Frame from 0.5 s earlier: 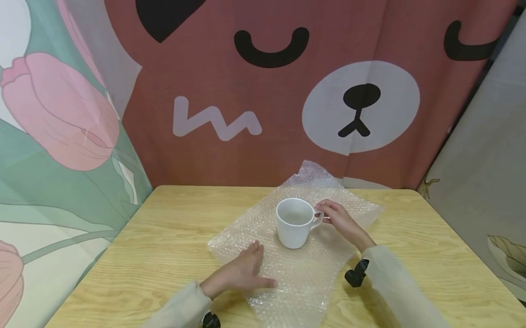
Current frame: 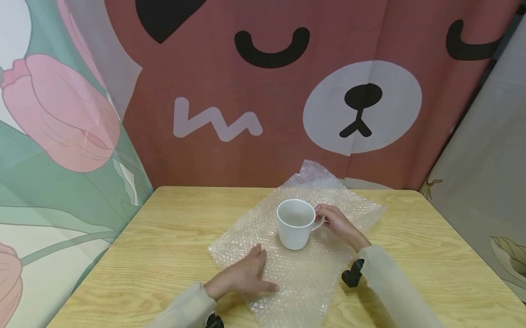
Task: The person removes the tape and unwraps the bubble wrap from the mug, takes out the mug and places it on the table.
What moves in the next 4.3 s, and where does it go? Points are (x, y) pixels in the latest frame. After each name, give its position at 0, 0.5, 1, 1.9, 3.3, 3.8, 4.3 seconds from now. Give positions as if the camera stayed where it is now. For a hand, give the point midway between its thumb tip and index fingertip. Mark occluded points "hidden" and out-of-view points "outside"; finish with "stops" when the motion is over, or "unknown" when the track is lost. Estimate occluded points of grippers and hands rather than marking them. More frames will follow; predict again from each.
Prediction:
white mug: (295, 225) (295, 225) (294, 226) (306, 219) hidden (391, 194) (385, 193)
bubble wrap sheet: (297, 251) (297, 251) (297, 251) (292, 245) (285, 238) (291, 235) (295, 233)
left hand: (273, 270) (274, 271) (274, 272) (265, 272) (231, 256) (228, 257) (231, 267)
right hand: (318, 214) (318, 215) (319, 217) (333, 215) unknown

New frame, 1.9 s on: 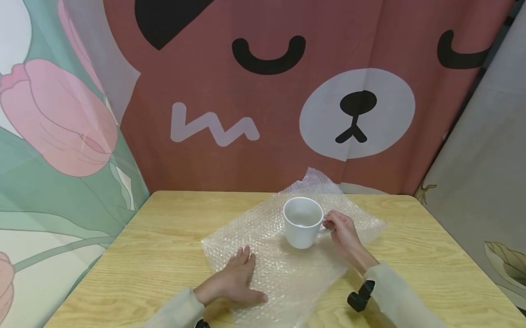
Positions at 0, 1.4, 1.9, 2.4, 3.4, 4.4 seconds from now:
white mug: (302, 223) hidden (386, 198) (380, 197) (371, 201) (374, 201)
bubble wrap sheet: (289, 250) (282, 243) (288, 240) (292, 237) stops
left hand: (262, 277) (227, 260) (225, 261) (228, 272) (234, 268) (238, 268)

